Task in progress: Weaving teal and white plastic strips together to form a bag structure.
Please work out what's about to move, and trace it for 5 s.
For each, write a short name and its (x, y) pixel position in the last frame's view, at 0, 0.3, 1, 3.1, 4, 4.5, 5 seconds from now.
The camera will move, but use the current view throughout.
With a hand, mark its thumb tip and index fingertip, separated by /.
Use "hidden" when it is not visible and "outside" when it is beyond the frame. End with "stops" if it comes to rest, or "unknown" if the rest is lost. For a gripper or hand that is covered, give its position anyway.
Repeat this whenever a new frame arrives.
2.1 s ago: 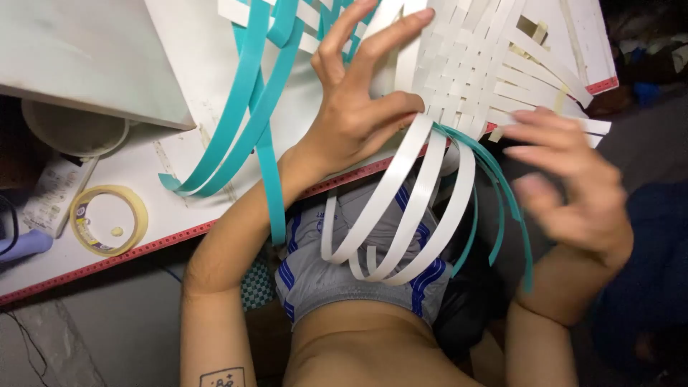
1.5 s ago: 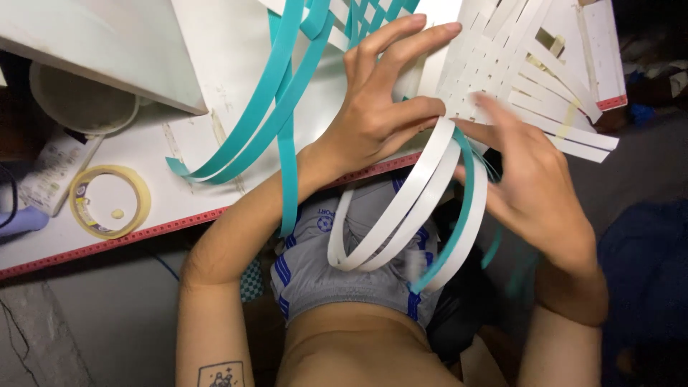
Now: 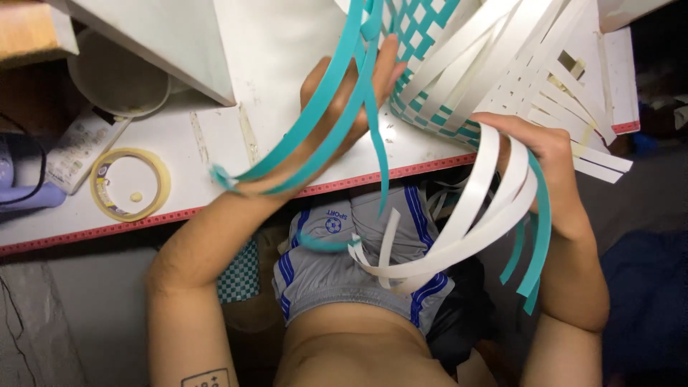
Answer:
teal and white woven plastic bag: (457, 65) (471, 61) (496, 57) (488, 57) (495, 58) (494, 54) (496, 50)
left hand: (405, 57)/(389, 39) (427, 50)/(403, 59) (393, 60)/(394, 66) (393, 83)/(396, 71) (381, 94)/(385, 83) (398, 118)/(405, 68) (428, 85)/(461, 59)
right hand: (487, 138)/(475, 118) (488, 137)/(477, 117) (495, 132)/(486, 107) (523, 124)/(509, 92) (527, 126)/(513, 91) (522, 123)/(517, 88) (508, 130)/(515, 89)

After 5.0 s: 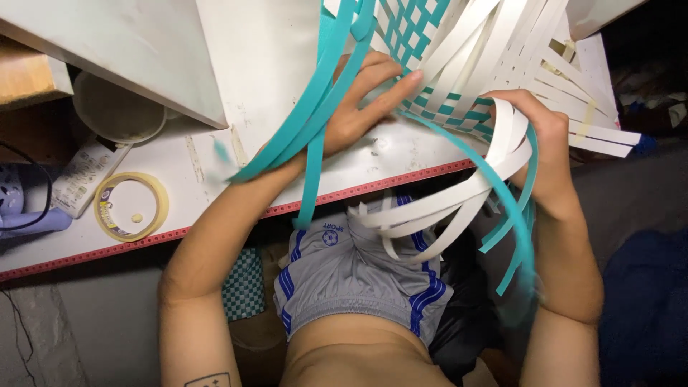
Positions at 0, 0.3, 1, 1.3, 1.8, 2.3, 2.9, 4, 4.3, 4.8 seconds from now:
left hand: (397, 100)/(421, 75) (404, 102)/(366, 115) (389, 88)/(378, 104) (398, 62)/(407, 30) (397, 76)/(431, 47) (374, 74)/(422, 52) (416, 95)/(439, 104) (414, 83)/(431, 93) (424, 77)/(438, 92) (423, 74)/(421, 85)
right hand: (480, 137)/(483, 99) (470, 147)/(483, 101) (484, 137)/(482, 106) (488, 122)/(480, 105) (497, 121)/(484, 104) (497, 124)/(488, 105) (498, 117)/(491, 109) (506, 117)/(494, 107) (497, 123)/(491, 108) (485, 156)/(485, 117)

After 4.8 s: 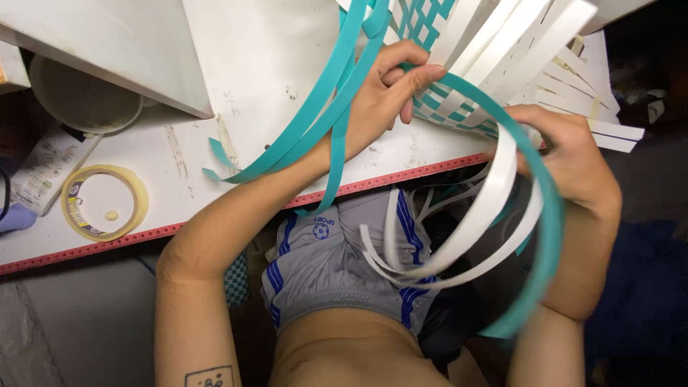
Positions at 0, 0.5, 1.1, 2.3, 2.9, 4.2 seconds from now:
left hand: (438, 71)/(432, 81) (449, 69)/(421, 80) (441, 68)/(426, 84) (439, 76)/(436, 87) (448, 80)/(429, 94) (432, 55)/(421, 78)
right hand: (490, 157)/(493, 117) (565, 124)/(547, 78) (468, 89)/(462, 53) (454, 84)/(457, 94) (450, 85)/(457, 96) (450, 96)/(451, 97)

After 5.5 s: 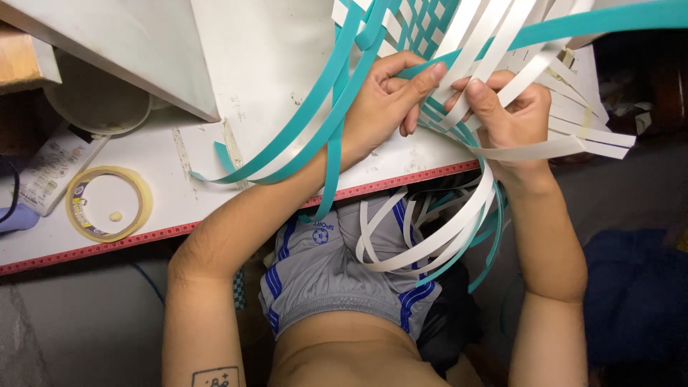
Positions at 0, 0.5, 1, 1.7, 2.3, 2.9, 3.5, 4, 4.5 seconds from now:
teal and white woven plastic bag: (457, 59) (462, 61) (459, 63) (460, 63) (460, 66) (470, 68) (466, 66) stops
left hand: (440, 72)/(433, 85) (433, 65)/(438, 86) (455, 88)/(443, 98) (447, 84)/(438, 91) (435, 76)/(431, 81) (426, 81)/(448, 57) (448, 103)/(471, 81) (445, 89)/(470, 78) (464, 104)/(445, 84)
right hand: (471, 84)/(469, 96) (474, 82)/(486, 62) (467, 80)/(473, 77) (472, 82)/(477, 93) (471, 79)/(478, 93) (477, 91)/(480, 85) (474, 91)/(480, 100) (470, 99)/(468, 85) (479, 101)/(475, 95)

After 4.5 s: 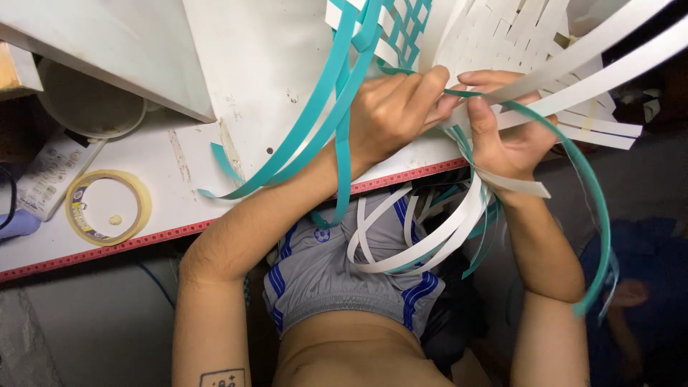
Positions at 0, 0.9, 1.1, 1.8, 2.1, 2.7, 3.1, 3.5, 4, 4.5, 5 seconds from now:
teal and white woven plastic bag: (457, 56) (459, 56) (460, 57) (462, 61) (461, 61) (458, 60) (456, 59) (461, 60) (463, 64) stops
left hand: (460, 98)/(440, 77) (459, 107)/(478, 77) (462, 106)/(490, 79) (474, 125)/(480, 120) (475, 114)/(462, 109) (472, 85)/(446, 80) (472, 98)/(453, 96) (467, 91)/(460, 90) (457, 80)/(452, 80) (468, 92)/(450, 76) (471, 120)/(503, 110)
right hand: (475, 94)/(472, 88) (493, 103)/(471, 110) (499, 103)/(464, 104) (486, 106)/(484, 133) (502, 103)/(485, 103) (483, 136)/(465, 135) (471, 101)/(475, 123) (504, 100)/(488, 95) (517, 150)/(513, 140) (489, 163)/(493, 161) (499, 147)/(507, 141)

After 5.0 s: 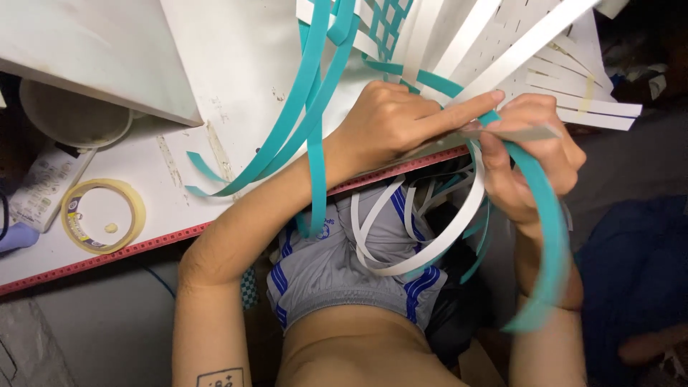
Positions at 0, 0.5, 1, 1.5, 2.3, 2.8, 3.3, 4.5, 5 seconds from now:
teal and white woven plastic bag: (446, 52) (447, 53) (445, 53) (446, 53) (447, 56) (455, 57) (455, 60) (453, 68) (454, 67)
left hand: (457, 109)/(488, 97) (459, 103)/(461, 82) (463, 121)/(468, 101) (467, 136)/(469, 114) (461, 123)/(467, 102) (449, 118)/(474, 124) (454, 115)/(479, 106) (423, 88)/(476, 96) (449, 106)/(470, 98)
right hand: (483, 135)/(492, 129) (472, 143)/(467, 146) (488, 129)/(502, 99) (466, 152)/(500, 74) (476, 151)/(478, 117) (495, 160)/(484, 111) (497, 159)/(478, 121) (487, 158)/(491, 127) (492, 123)/(490, 128)

